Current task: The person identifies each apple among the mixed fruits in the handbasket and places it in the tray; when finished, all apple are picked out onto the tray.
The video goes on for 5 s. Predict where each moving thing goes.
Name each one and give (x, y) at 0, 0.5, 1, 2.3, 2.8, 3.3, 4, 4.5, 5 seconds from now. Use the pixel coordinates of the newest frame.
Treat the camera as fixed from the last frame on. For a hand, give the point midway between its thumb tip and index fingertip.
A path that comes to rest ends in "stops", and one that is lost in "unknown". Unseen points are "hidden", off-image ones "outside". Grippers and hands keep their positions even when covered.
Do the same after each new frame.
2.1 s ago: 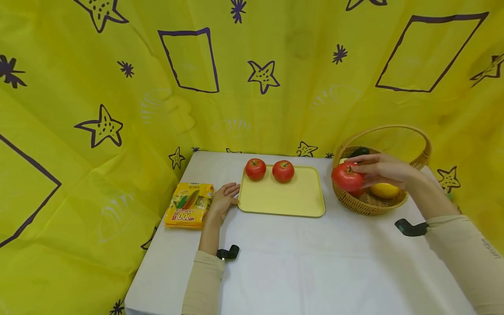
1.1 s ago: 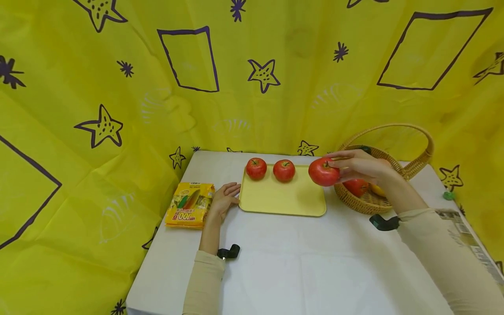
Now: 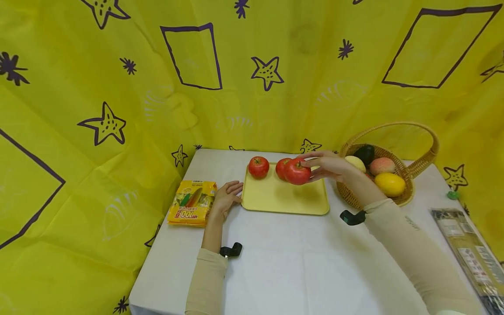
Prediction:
red apple: (297, 171) (283, 173) (272, 177) (260, 184) (257, 187) stops
right hand: (304, 162) (290, 164) (277, 168) (265, 175) (262, 177) (260, 178) (260, 178) (267, 175) (274, 171)

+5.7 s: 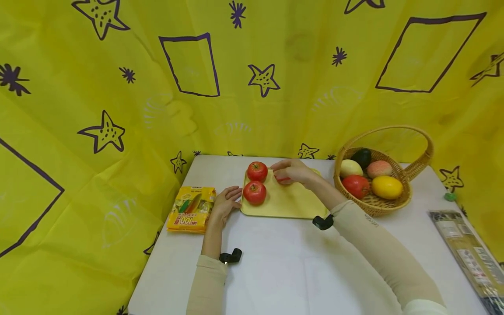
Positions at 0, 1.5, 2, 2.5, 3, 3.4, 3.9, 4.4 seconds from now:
right hand: (277, 172) (308, 163) (316, 161) (326, 161) (342, 162) (356, 165) (360, 168) (365, 178)

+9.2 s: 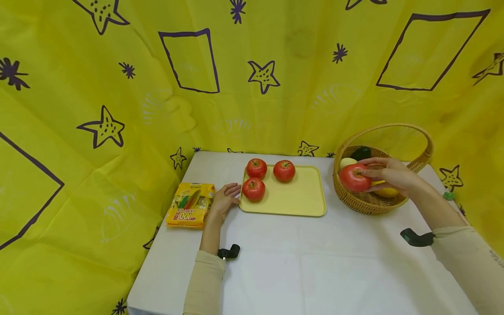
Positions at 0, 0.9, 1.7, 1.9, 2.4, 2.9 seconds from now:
red apple: (355, 179) (342, 178) (324, 178) (318, 178) (308, 180) (301, 182)
right hand: (365, 169) (349, 169) (330, 168) (325, 169) (313, 170) (307, 172)

